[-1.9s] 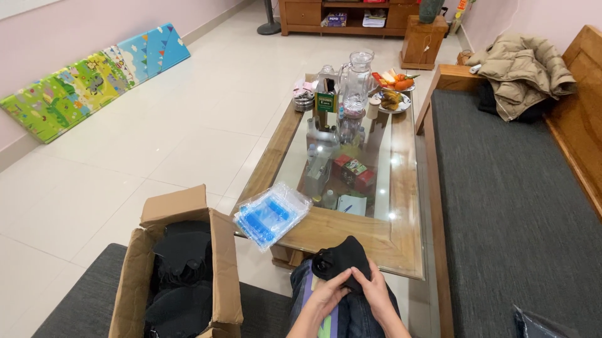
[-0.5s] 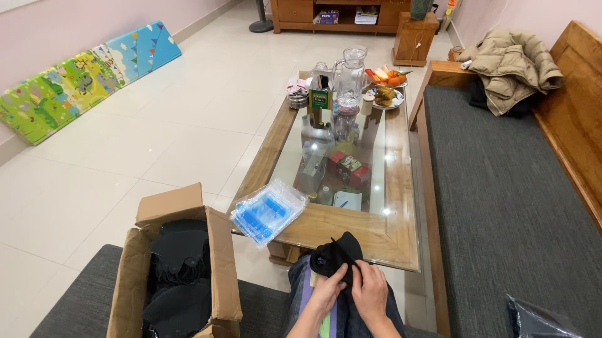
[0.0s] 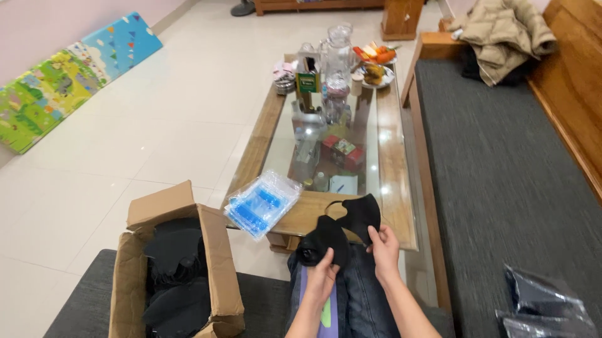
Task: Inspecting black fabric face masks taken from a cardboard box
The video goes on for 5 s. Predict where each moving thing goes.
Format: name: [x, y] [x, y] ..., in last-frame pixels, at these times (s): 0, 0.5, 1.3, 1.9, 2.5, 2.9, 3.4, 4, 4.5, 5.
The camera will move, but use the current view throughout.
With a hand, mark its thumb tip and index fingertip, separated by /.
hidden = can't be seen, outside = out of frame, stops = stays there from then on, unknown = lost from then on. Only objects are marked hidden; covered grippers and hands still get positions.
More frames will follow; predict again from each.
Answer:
black fabric face mask: hidden hidden hidden hidden hidden [342, 241] [343, 240] [364, 223] stops
left hand: [331, 249]/[326, 238] [336, 253]/[327, 239] [343, 255]/[340, 246] [343, 255]/[340, 246] [344, 255]/[341, 247] [344, 255]/[340, 247] [347, 258]/[342, 250] [337, 256]/[331, 243] [342, 258]/[336, 244] [345, 258]/[339, 248]
right hand: [371, 228]/[372, 233] [376, 231]/[388, 227] [352, 254]/[357, 236] [352, 255]/[357, 242] [353, 256]/[359, 241] [353, 254]/[357, 247] [355, 255]/[356, 248] [375, 232]/[377, 233] [373, 233]/[386, 227] [349, 254]/[357, 237]

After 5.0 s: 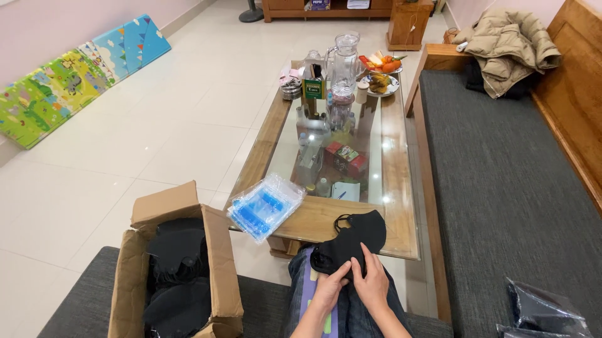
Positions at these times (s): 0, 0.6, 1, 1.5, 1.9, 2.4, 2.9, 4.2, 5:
black fabric face mask: hidden hidden [350, 246] [350, 243] [370, 225] stops
right hand: [353, 259]/[361, 243] [353, 264]/[360, 245] [354, 265]/[354, 259] [368, 252]/[370, 246] [382, 230]/[385, 230] [381, 233]/[386, 232] [365, 250]/[363, 244] [355, 262]/[359, 258] [366, 245]/[365, 241]

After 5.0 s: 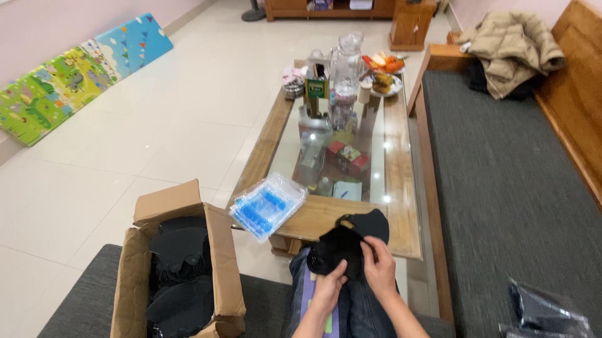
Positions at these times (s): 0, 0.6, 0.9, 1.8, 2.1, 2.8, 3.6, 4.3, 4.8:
black fabric face mask: [346, 242] [368, 227] [368, 225] [369, 228] [369, 228] [369, 228] [369, 228] [369, 228] hidden
black fabric face mask: hidden hidden hidden hidden hidden hidden [348, 246] [346, 241] [365, 225]
right hand: [365, 244]/[364, 240] [380, 234]/[384, 234] [379, 235]/[388, 230] [358, 258]/[359, 244] [356, 259]/[359, 243] [356, 259]/[360, 248] [355, 260]/[361, 253] [360, 250]/[362, 248] [375, 232]/[377, 235]

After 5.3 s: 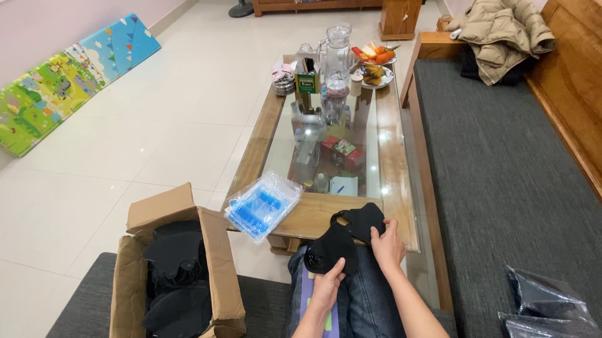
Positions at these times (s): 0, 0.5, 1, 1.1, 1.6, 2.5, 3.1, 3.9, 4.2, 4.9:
black fabric face mask: hidden hidden hidden hidden [345, 243] [363, 221] stops
right hand: [374, 228]/[385, 224] [355, 257]/[358, 241] [356, 259]/[359, 241] [355, 259]/[359, 243] [355, 260]/[356, 254] [374, 229]/[376, 229] [374, 231]/[381, 223] [364, 240]/[365, 232] [353, 261]/[358, 242] [355, 262]/[358, 245]

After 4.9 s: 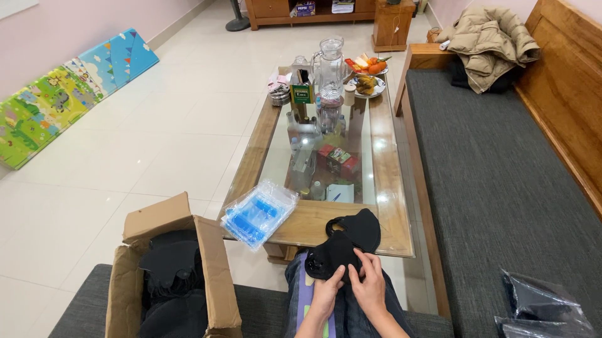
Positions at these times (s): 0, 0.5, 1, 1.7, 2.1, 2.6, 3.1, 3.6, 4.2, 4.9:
black fabric face mask: hidden hidden [338, 249] [338, 255] [360, 228] stops
right hand: [352, 265]/[355, 248] [346, 254]/[349, 234] [344, 247]/[347, 246] [352, 254]/[349, 248] [369, 234]/[370, 237] [371, 235]/[378, 230] [350, 253]/[355, 241] [350, 266]/[356, 245] [352, 267]/[354, 252] [360, 261]/[361, 257]

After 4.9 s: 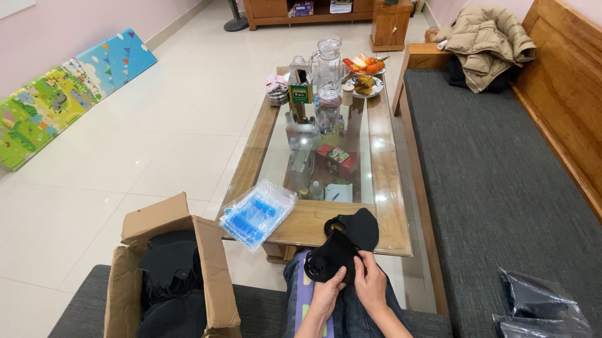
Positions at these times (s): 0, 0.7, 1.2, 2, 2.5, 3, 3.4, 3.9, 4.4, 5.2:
black fabric face mask: [340, 248] [357, 226] [359, 227] [361, 229] [361, 229] [361, 229] [361, 229] [361, 229] hidden hidden
black fabric face mask: hidden hidden hidden hidden hidden [337, 252] [340, 252] [339, 254] [357, 227] [358, 228]
right hand: [357, 259]/[358, 255] [370, 233]/[372, 234] [369, 235]/[379, 229] [348, 265]/[351, 247] [344, 258]/[347, 239] [343, 252]/[343, 238] [344, 265]/[349, 264] [354, 264]/[354, 259] [366, 238]/[369, 239] [369, 239]/[377, 234]

